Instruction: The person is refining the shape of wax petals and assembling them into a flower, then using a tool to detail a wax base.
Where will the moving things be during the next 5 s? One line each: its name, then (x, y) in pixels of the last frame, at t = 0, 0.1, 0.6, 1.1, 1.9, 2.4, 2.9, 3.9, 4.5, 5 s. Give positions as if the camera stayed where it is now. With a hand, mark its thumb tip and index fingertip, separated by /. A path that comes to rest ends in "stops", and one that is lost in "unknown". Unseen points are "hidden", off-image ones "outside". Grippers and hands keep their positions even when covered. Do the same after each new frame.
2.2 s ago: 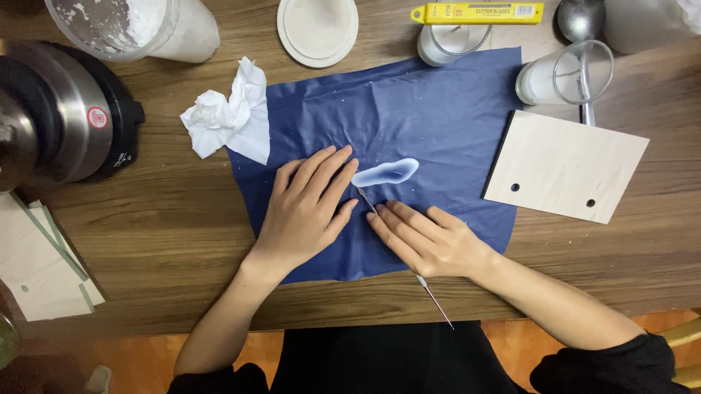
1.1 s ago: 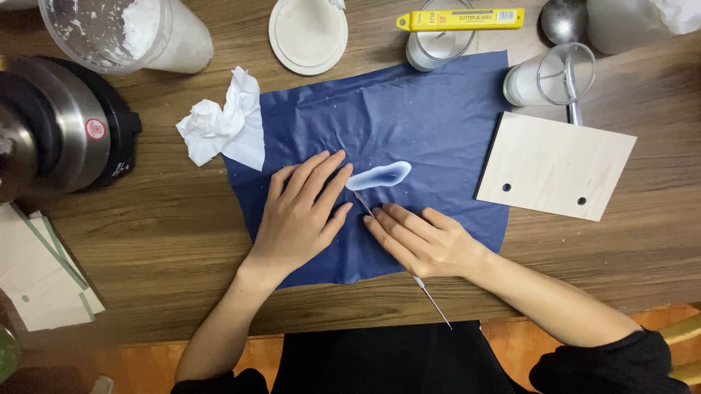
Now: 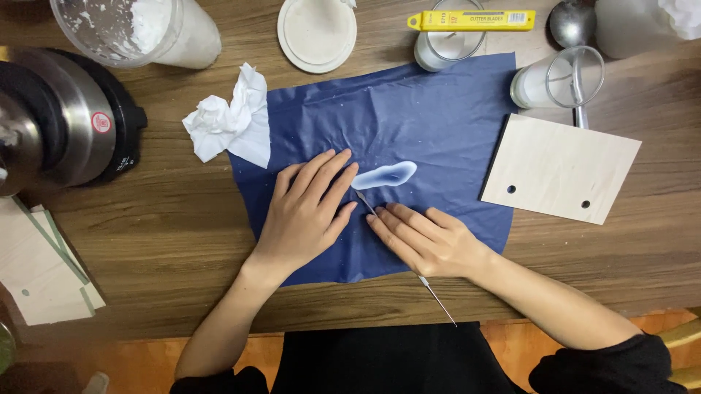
white wax rose: hidden hidden hidden hidden outside outside outside (670, 54) (374, 259) (313, 242)
left hand: (356, 198)/(358, 168) (355, 197)/(357, 168) (356, 198)/(360, 166) (353, 196)/(357, 170) (335, 189)/(355, 168) (340, 198)/(354, 184) (342, 198)/(354, 186) (382, 206)/(397, 180) (436, 254)/(400, 180) (405, 239)/(338, 166)
right hand: (390, 233)/(373, 220) (390, 231)/(374, 220) (387, 233)/(372, 222) (387, 244)/(378, 233) (396, 259)/(377, 245) outside outside outside outside outside

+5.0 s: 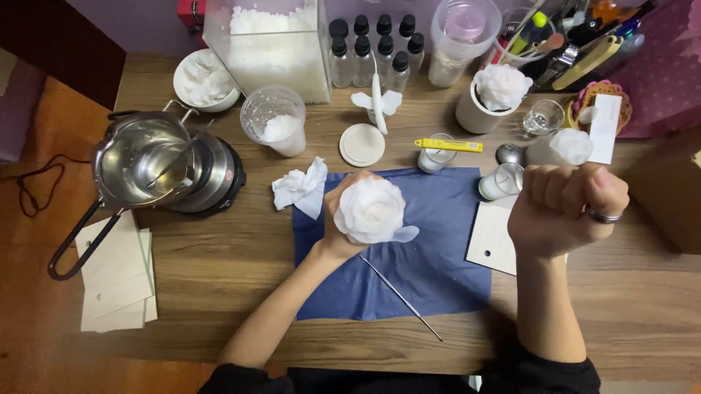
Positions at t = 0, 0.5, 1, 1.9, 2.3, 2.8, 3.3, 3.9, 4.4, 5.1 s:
thin metal sculpting tool: (400, 297) (400, 297) (400, 297) (400, 297) (400, 297) (400, 297) (400, 297) (400, 286) (408, 260) (424, 294)
white wax rose: (370, 211) (366, 214) (367, 207) (456, 195) (565, 98) (553, 108) (549, 107) hidden hidden hidden
left hand: (414, 235)/(381, 188) (422, 229)/(381, 194) (395, 226)/(380, 197) (392, 224)/(393, 197) (376, 245)/(379, 243) (375, 248)/(378, 249) (373, 243)/(378, 243) (368, 224)/(377, 222) (376, 237)/(378, 236) (367, 239)/(373, 238)
right hand: (586, 180)/(578, 212) (545, 184)/(544, 217) (409, 210)/(413, 211) (476, 183)/(480, 192) (581, 90)/(596, 97) (573, 99)/(584, 107) (558, 97)/(579, 103) (393, 282)/(400, 283) (404, 261)/(400, 257) (400, 275)/(393, 278)

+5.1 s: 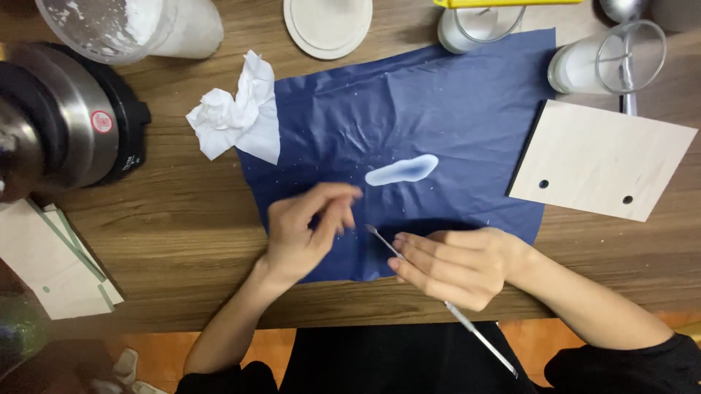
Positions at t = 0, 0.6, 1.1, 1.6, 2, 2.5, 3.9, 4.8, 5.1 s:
thin metal sculpting tool: (438, 295) (419, 274) (409, 267) (407, 269) (407, 268) (406, 267) (421, 286) (320, 285) (160, 137)
left hand: (350, 199)/(359, 196) (350, 180)/(366, 166) (349, 182)/(361, 166) (352, 184)/(365, 168) (353, 177)/(361, 168) (358, 175)/(361, 167) (366, 193)/(369, 179) (205, 220)/(246, 236) (130, 180)/(146, 188)
right hand: (401, 271)/(392, 265) (396, 245)/(393, 229) (398, 238)/(388, 224) (401, 239)/(386, 223) (402, 238)/(391, 224) (402, 239)/(387, 222) (395, 259)/(386, 240) (300, 305)/(317, 312) (132, 164)/(155, 160)

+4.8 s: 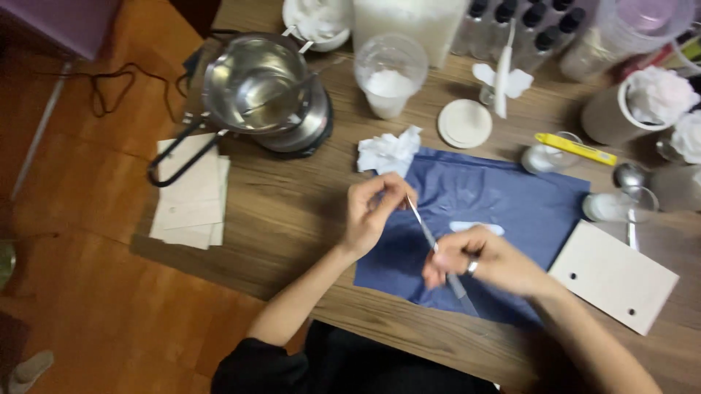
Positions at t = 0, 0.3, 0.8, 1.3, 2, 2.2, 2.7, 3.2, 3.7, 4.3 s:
thin metal sculpting tool: (440, 254) (407, 134) (366, 151) (362, 149) (334, 150) (335, 146) (332, 149) (326, 147) (331, 149) (339, 148)
left hand: (405, 181)/(411, 204) (326, 157)/(334, 165) (162, 160)/(178, 137) (180, 123)/(195, 127) (311, 149)/(314, 168) (317, 145)/(326, 170) (319, 146)/(330, 162) (318, 145)/(329, 156) (313, 147)/(318, 163) (325, 153)/(333, 159)
right hand: (432, 255)/(429, 273) (388, 139)/(389, 144) (348, 141)/(351, 141) (341, 136)/(344, 139) (339, 156)/(341, 164) (339, 157)/(342, 164) (339, 161)/(344, 165) (336, 170)/(335, 164) (343, 161)/(339, 160) (352, 162)/(351, 163)

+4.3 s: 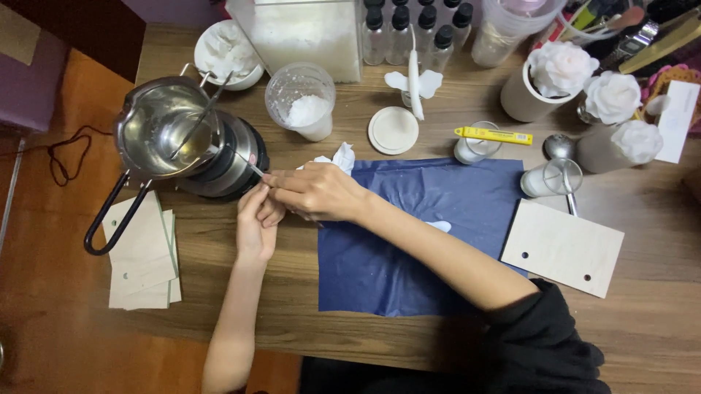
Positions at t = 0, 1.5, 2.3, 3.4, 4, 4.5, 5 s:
right hand: (277, 198)/(280, 197) (281, 200)/(279, 196) (282, 198)/(279, 195) (279, 192)/(278, 190) (271, 197)/(271, 191) (276, 191)/(273, 188) (279, 186)/(274, 180)

